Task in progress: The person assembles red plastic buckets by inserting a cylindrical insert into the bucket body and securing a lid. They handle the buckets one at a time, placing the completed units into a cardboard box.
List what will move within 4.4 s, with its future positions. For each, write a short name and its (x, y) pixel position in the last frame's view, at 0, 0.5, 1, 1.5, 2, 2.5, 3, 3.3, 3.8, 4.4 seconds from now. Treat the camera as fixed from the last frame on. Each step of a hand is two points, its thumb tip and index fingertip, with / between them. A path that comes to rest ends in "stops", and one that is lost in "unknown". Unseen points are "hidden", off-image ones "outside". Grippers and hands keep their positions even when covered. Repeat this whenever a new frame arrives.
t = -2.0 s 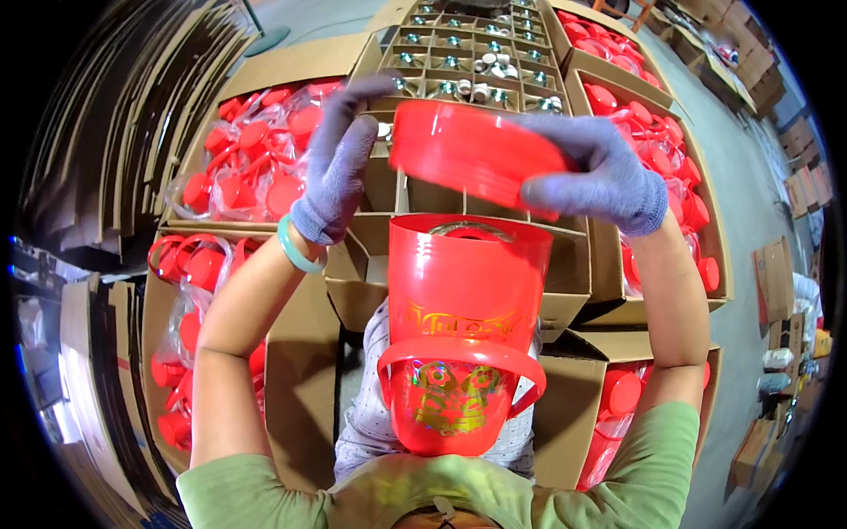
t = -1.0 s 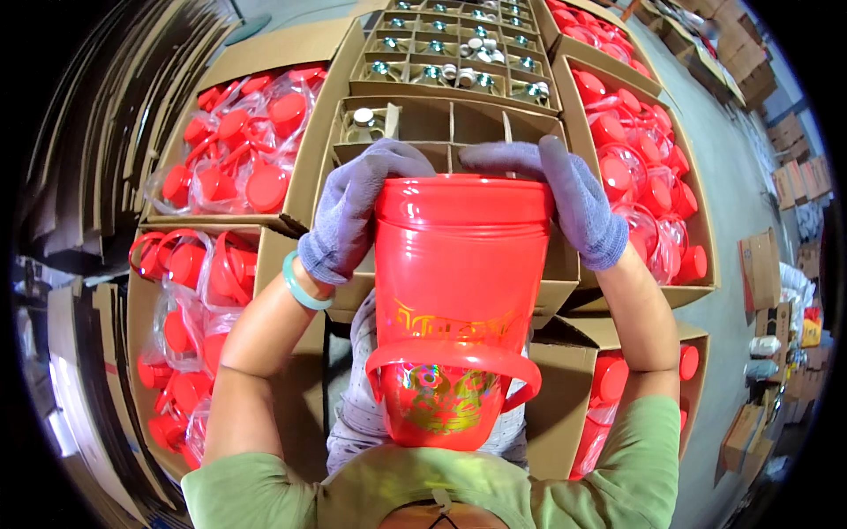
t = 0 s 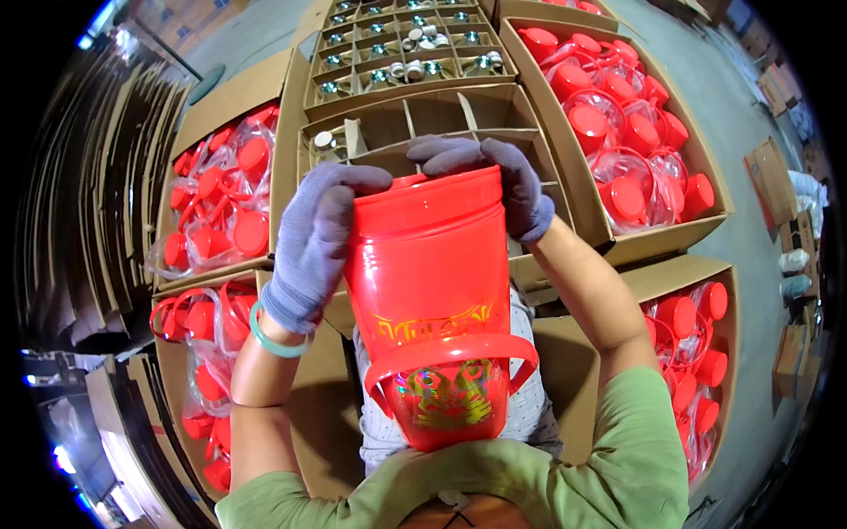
red plastic bucket body with handle: (437, 321) (426, 327) (410, 327) (423, 323) (404, 331) (407, 332) (483, 375) (446, 441) (430, 390) (459, 318)
red round screw-on lid: (426, 197) (400, 201) (396, 206) (420, 196) (405, 204) (424, 194) (551, 231) (530, 348) (459, 231) (460, 171)
left hand: (352, 186)/(376, 183) (327, 160)/(394, 170) (315, 185)/(367, 180) (312, 174)/(364, 137) (300, 174)/(359, 132) (345, 164)/(381, 141) (511, 232)/(496, 226) (411, 415)/(416, 385) (329, 254)/(340, 251) (177, 419)/(175, 420)
right hand: (489, 139)/(426, 170) (443, 154)/(416, 178) (479, 124)/(409, 161) (505, 126)/(451, 158) (516, 115)/(444, 135) (466, 154)/(431, 172) (542, 219)/(509, 176) (574, 320)/(527, 249) (454, 197)/(482, 172) (445, 177)/(475, 161)

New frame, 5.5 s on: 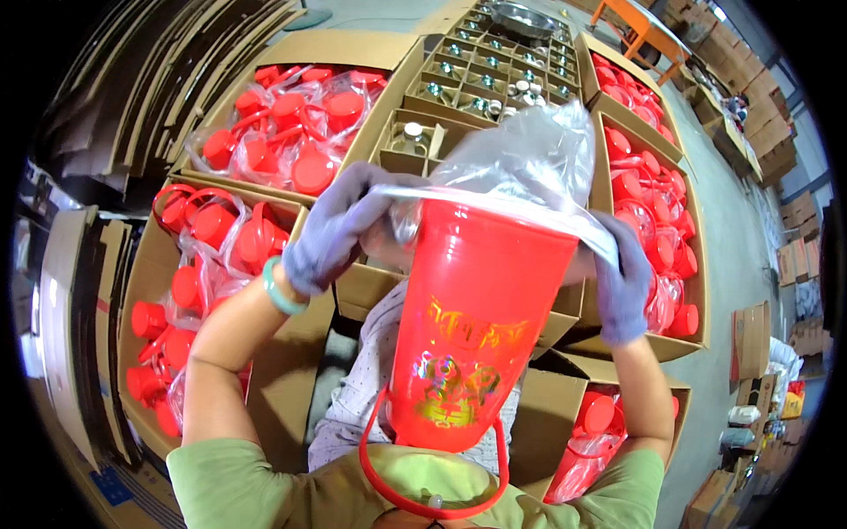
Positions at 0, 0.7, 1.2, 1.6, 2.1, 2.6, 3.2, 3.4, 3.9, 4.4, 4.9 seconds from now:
red plastic bucket body with handle: (474, 328) (441, 341) (445, 278) (504, 350) (161, 299) (82, 314) (162, 274) stops
red round screw-on lid: (500, 218) (471, 231) hidden hidden hidden hidden hidden hidden hidden hidden hidden
clear plastic bag: (516, 172) (487, 260) (503, 295) (493, 406) (169, 310) (86, 307) (162, 269) stops
red plastic bucket body with handle: (175, 209) (175, 209) (175, 209) (175, 209) (175, 209) (175, 209) (175, 209) (175, 209) (155, 214) (129, 206) (543, 213)
red round screw-on lid: hidden hidden hidden hidden hidden hidden hidden hidden hidden (133, 273) (406, 311)
left hand: (391, 203)/(399, 203) (376, 500)/(402, 486) (303, 256)/(371, 262) (509, 406)/(530, 325) unknown
right hand: (592, 250)/(590, 220) (494, 399)/(493, 380) (528, 336)/(552, 301) (630, 352)/(667, 284) (568, 249)/(586, 164) (473, 250)/(469, 208) (511, 269)/(513, 242) (520, 272)/(523, 250) (479, 281)/(478, 257) (231, 292)/(254, 217) (562, 348)/(596, 333)

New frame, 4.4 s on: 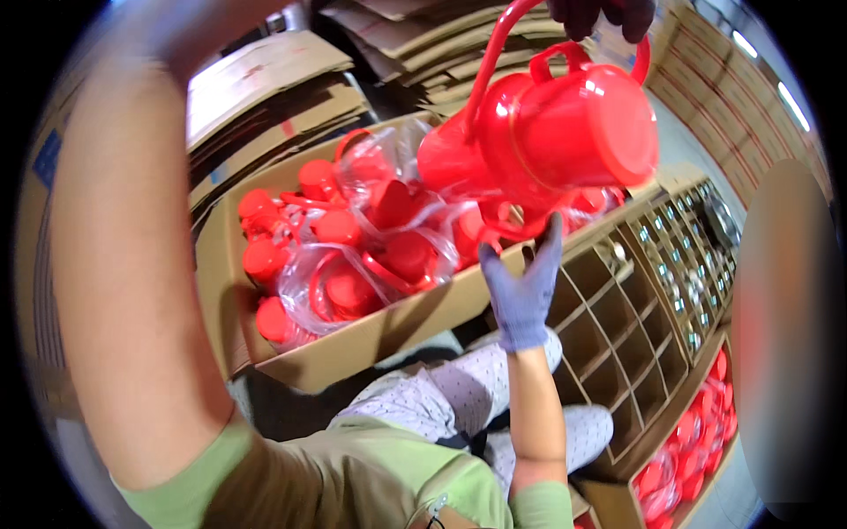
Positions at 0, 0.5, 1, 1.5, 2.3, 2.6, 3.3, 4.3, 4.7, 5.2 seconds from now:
red plastic bucket body with handle: (529, 139) (677, 359) (569, 388) (594, 404) (604, 388) (604, 388) (604, 388) (604, 396) (592, 392) (602, 401)
red round screw-on lid: (434, 159) (570, 361) (644, 330) (653, 355) (671, 323) (631, 353) (619, 359) (619, 359) (636, 354) (715, 350)
silvery glass cylindrical insert: (617, 257) (617, 257) (617, 257) (617, 257) (605, 255) (601, 255) (670, 302) (657, 359) (641, 352) (648, 356)
left hand: (605, 32)/(594, 25) (588, 327)/(588, 332) (639, 335)/(645, 317) (656, 310)/(662, 324) (678, 265)/(695, 264) (605, 256)/(615, 236) (672, 314)/(702, 311) (653, 335)/(661, 344) (651, 363)/(652, 346) (689, 345)/(675, 345)
right hand: (496, 251)/(553, 227) (637, 446)/(659, 449) (542, 483)/(550, 470) (687, 379)/(675, 357) (681, 352)/(685, 337) (659, 367)/(646, 352) (699, 303)/(672, 271) (659, 378)/(646, 377) (640, 376)/(633, 375) (706, 376)/(719, 375)

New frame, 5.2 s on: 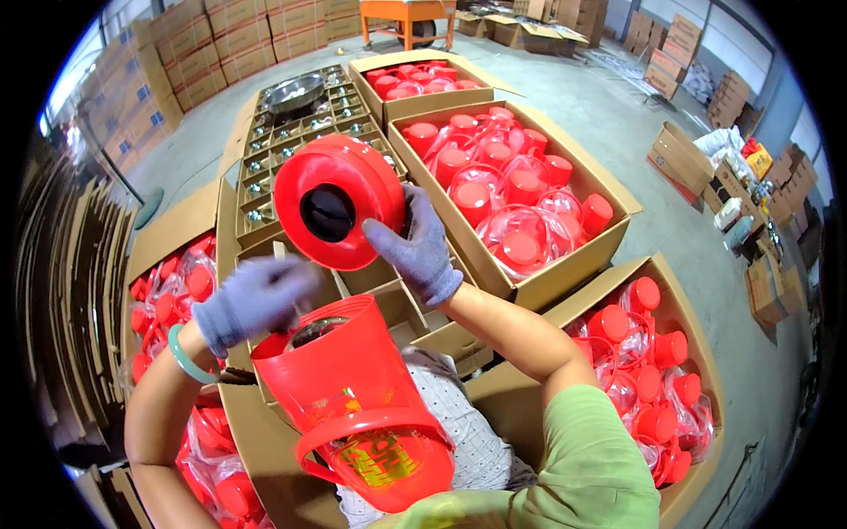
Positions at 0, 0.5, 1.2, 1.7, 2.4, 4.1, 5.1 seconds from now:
red round screw-on lid: (337, 202) (256, 214) (203, 191) (260, 238) (279, 316) (289, 315) (298, 315)
left hand: (300, 272)/(310, 279) (242, 240)/(255, 206) (201, 232)/(172, 180) (195, 300)/(198, 287) (211, 335)/(257, 316) (242, 321)/(266, 320) (220, 325)/(240, 284)
right hand: (358, 234)/(378, 194) (278, 252)/(265, 195) (269, 170)/(247, 159) (296, 235)/(282, 195) (312, 336)/(274, 305) (311, 284)/(293, 279) (342, 255)/(314, 256)

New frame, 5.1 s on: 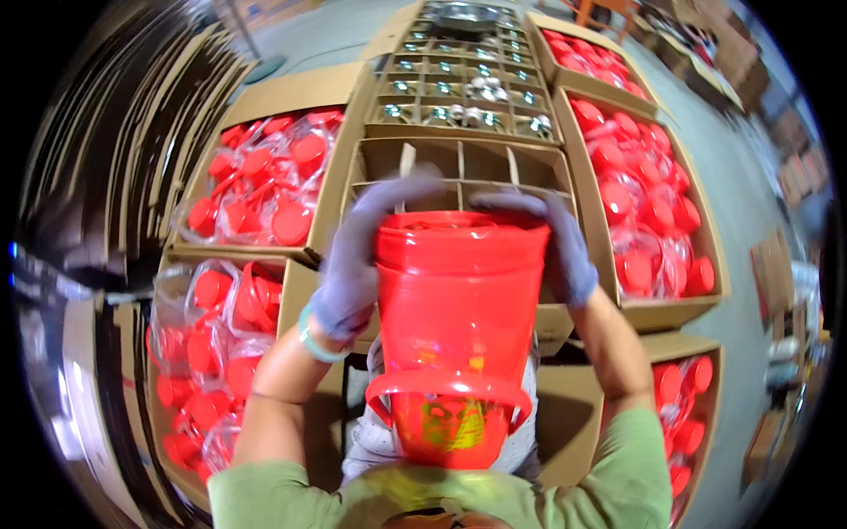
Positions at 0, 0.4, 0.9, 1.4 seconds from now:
red plastic bucket body with handle: (457, 346) (465, 332) (479, 342) (458, 348)
red round screw-on lid: (462, 235) (478, 226) (505, 215) (456, 239)
left hand: (374, 207)/(413, 172) (409, 188)/(443, 184) (418, 175)/(461, 194) (411, 201)/(440, 189)
right hand: (546, 201)/(506, 184) (586, 204)/(545, 191) (624, 170)/(544, 160) (498, 217)/(465, 230)

